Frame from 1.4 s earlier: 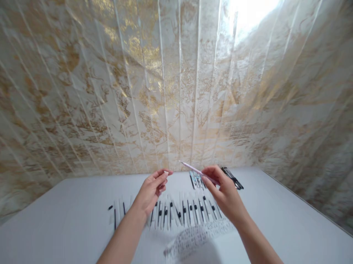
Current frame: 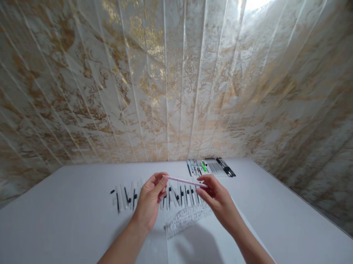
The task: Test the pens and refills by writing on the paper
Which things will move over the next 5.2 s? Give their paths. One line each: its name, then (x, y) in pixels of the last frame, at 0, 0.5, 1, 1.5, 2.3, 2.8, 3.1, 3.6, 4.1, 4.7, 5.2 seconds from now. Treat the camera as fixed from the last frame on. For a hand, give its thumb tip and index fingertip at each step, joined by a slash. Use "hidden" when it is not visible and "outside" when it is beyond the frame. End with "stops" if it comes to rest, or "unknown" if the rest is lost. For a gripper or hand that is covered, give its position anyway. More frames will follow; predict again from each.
pink pen: (186, 181) (208, 224) (216, 222) (214, 224) (216, 224) (218, 222) (201, 227) (188, 231) (188, 206) (201, 198) (235, 161)
small pink pen tip: (167, 177) (184, 225) (195, 220) (194, 224) (195, 223) (198, 220) (176, 232) hidden hidden hidden hidden
left hand: (169, 177)/(168, 177) (186, 230)/(183, 225) (172, 257)/(184, 236) (172, 259)/(184, 237) (171, 257)/(183, 237) (169, 259)/(182, 227) (176, 242)/(170, 197) (183, 250)/(175, 199) (200, 235)/(181, 189) (195, 217)/(193, 223) unknown
right hand: (199, 185)/(199, 190) (194, 218)/(187, 225) (198, 222)/(200, 226) (196, 224)/(200, 231) (197, 223)/(201, 230) (197, 218)/(200, 224) (184, 234)/(181, 231) (175, 245)/(169, 247) (186, 223)/(184, 228) (195, 196)/(195, 205) (232, 159)/(232, 161)

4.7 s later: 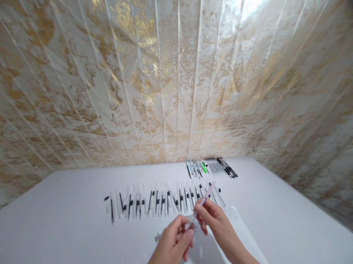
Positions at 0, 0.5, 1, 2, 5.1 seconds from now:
pink pen: (201, 205) (236, 162) hidden hidden hidden
right hand: (194, 204)/(194, 212) (233, 159)/(233, 161) (225, 161)/(224, 161) (201, 210)/(195, 205) unknown

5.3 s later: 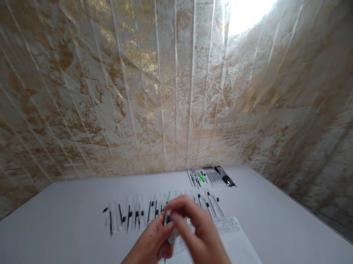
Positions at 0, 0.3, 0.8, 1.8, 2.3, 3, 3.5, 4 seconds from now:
light blue and white pen barrel: (170, 227) (181, 232) (176, 238) (210, 201) (208, 205) (186, 228) (178, 245) (187, 212)
black ink refill: (173, 211) (174, 223) (176, 245) (178, 246) (174, 247) (168, 249) (172, 234) (175, 221)
left hand: (175, 219)/(178, 220) (189, 249)/(191, 244) (185, 256)/(182, 253) (183, 260)/(180, 263) unknown

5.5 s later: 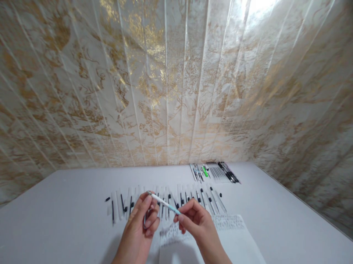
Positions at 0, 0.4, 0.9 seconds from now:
light blue and white pen barrel: (167, 205) (166, 207) (175, 205)
right hand: (178, 215)/(183, 217) (179, 210)/(177, 220) (193, 197)/(189, 218)

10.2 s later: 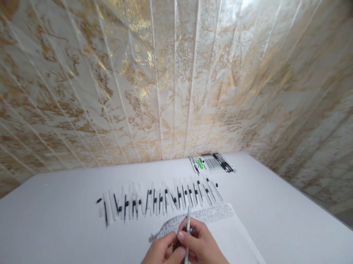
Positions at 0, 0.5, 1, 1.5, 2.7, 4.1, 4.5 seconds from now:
white patterned pen barrel with teal end: (188, 233) (191, 233) (195, 224) (203, 216) (209, 206) (183, 216) (181, 220)
black ink refill: hidden hidden (180, 224) (171, 206) (167, 210) (158, 215) (156, 221)
right hand: (178, 232)/(181, 235) (188, 217)/(187, 224) (195, 210)/(190, 213) (210, 201)/(198, 203) (215, 197)/(208, 202) (191, 213)/(189, 218) (189, 217)/(187, 221)

